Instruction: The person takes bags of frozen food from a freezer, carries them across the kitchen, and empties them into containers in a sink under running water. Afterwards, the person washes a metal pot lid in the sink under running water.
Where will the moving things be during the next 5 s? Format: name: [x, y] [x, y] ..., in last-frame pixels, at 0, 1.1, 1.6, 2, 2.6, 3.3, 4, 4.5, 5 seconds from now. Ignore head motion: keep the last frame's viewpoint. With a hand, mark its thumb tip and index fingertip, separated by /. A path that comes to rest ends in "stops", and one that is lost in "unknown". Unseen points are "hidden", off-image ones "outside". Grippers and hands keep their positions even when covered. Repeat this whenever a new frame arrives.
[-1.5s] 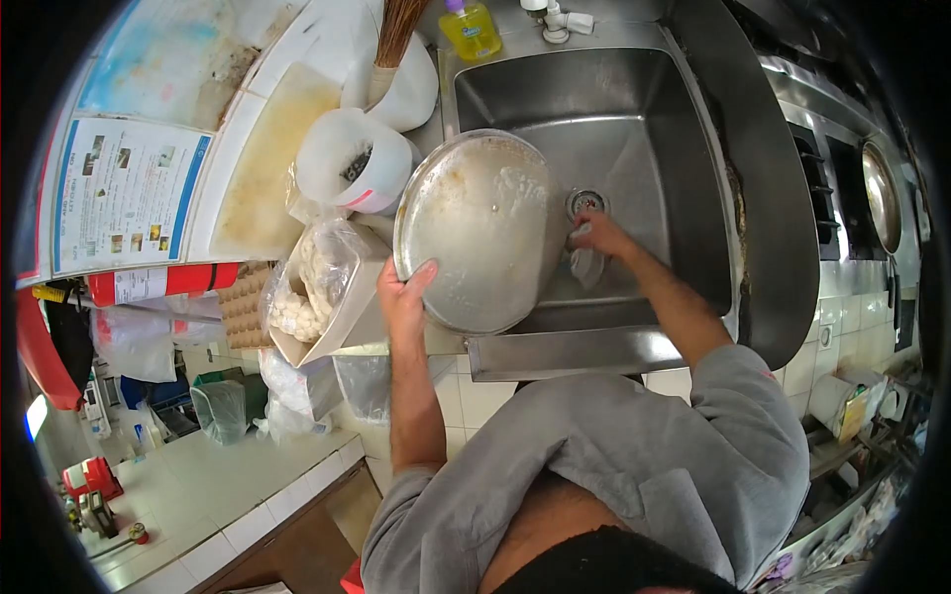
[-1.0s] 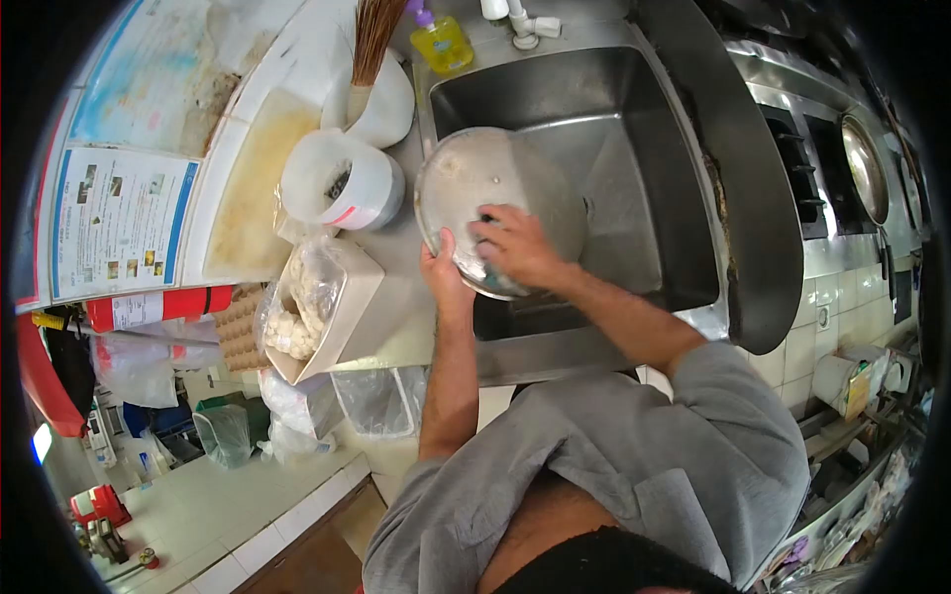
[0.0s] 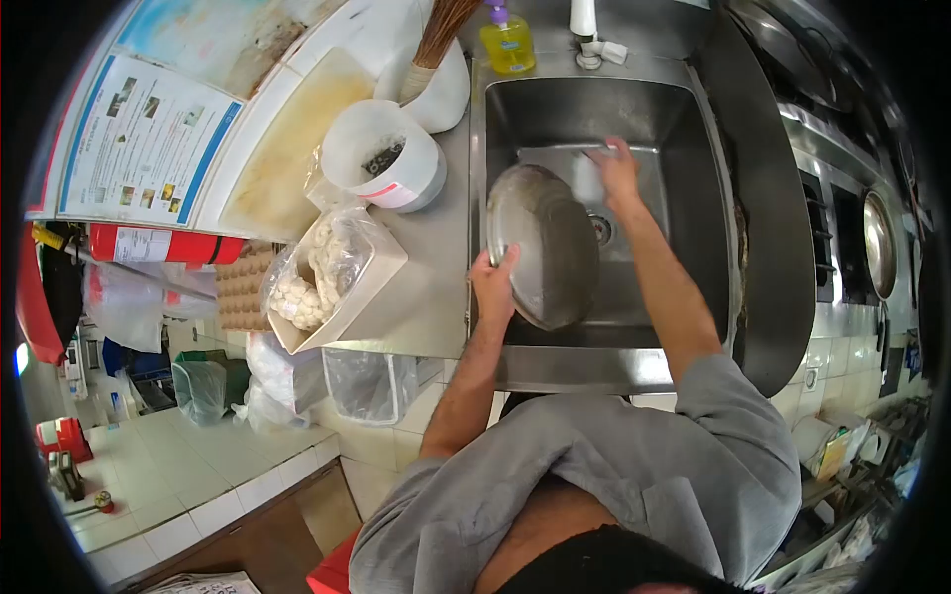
round metal pot lid: [542, 247] [592, 183] [598, 185] [607, 167] [596, 189] [602, 162] [591, 166] [587, 184] [595, 172]
left hand: [514, 244]/[511, 239] [569, 149]/[570, 153] [588, 132]/[587, 136] [591, 122]/[590, 122] [594, 94]/[597, 96] [599, 65]/[604, 70] [563, 102]/[554, 90] [560, 142]/[554, 135] [610, 109]/[611, 100]
right hand: [584, 145]/[595, 135] [608, 45]/[614, 47] [602, 52]/[617, 46] [594, 86]/[617, 66] [655, 186]/[648, 190] [652, 168]/[645, 165] [651, 184]/[634, 183] [570, 113]/[574, 100] [628, 160]/[625, 143]

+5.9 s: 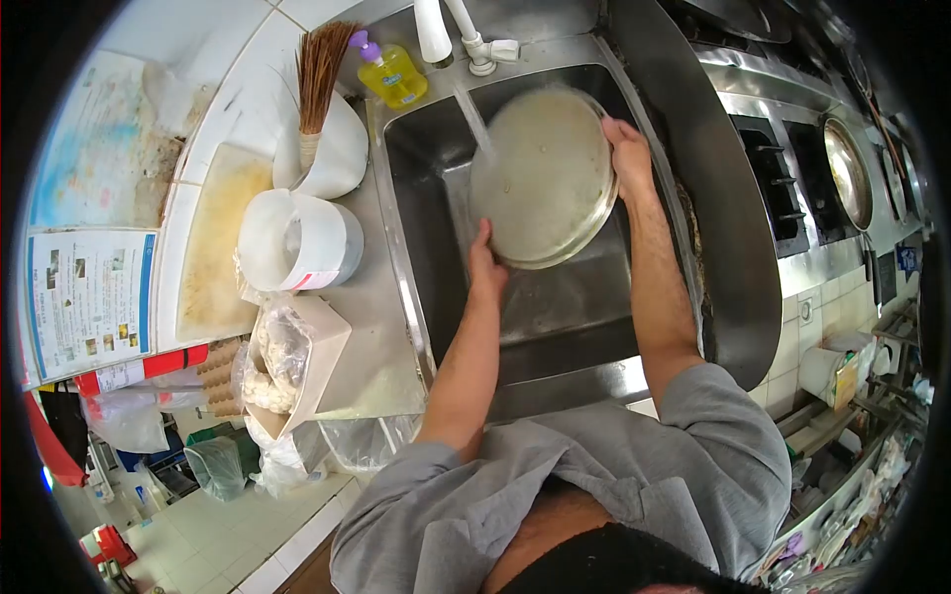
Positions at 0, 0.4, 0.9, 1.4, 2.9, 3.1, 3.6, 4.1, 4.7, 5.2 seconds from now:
round metal pot lid: [544, 178] [443, 208] [489, 180] [493, 151] [428, 292] [428, 292] [428, 292] [422, 292] [399, 329] [415, 325]
left hand: [482, 212]/[490, 211] [408, 235]/[391, 221] [462, 177]/[447, 161] [514, 139]/[502, 117] [440, 345]/[432, 352] [441, 344]/[433, 352] [442, 342]/[434, 350] [440, 338]/[432, 347] [430, 351]/[419, 353] [440, 345]/[429, 351]
right hand: [606, 121]/[594, 128] [526, 198]/[517, 201] [470, 96]/[465, 98] [450, 93]/[464, 89] [537, 246]/[530, 231] [537, 250]/[533, 241] [535, 253]/[533, 248] [532, 250]/[532, 248] [323, 512]/[322, 509] [374, 308]/[371, 293]

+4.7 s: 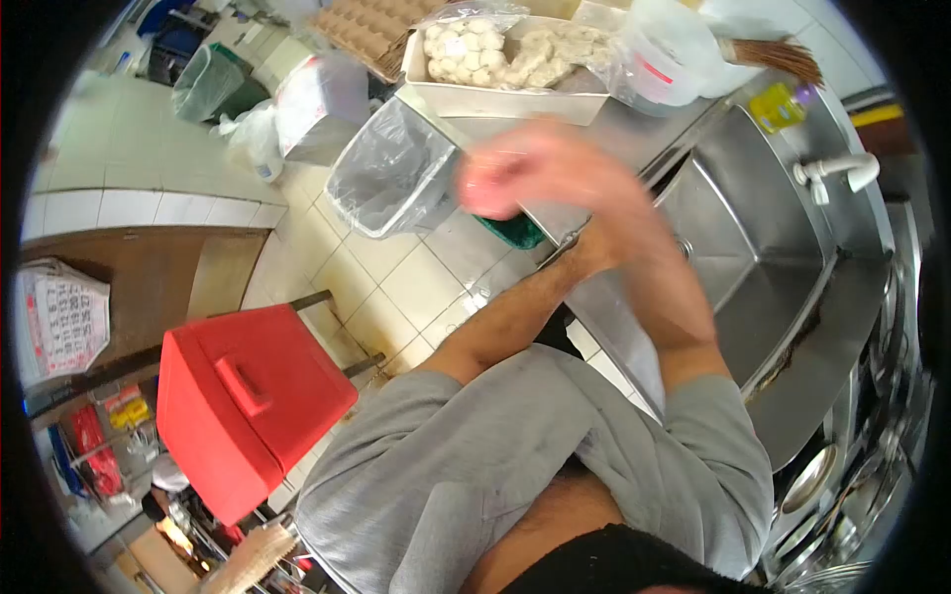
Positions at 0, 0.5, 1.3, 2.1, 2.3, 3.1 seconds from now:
round metal pot lid: [654, 186] [659, 199] [702, 232] [762, 224] [759, 219] [720, 235]
left hand: [645, 224]/[637, 213] [650, 229]/[638, 221] [715, 202]/[700, 198] [776, 213]/[776, 193] [758, 194]/[768, 167] [711, 209]/[702, 200]
right hand: [486, 191]/[473, 185] [684, 161]/[684, 152] [820, 185]/[820, 187] [777, 226]/[778, 218] [776, 206]/[775, 204] [822, 187]/[830, 189]

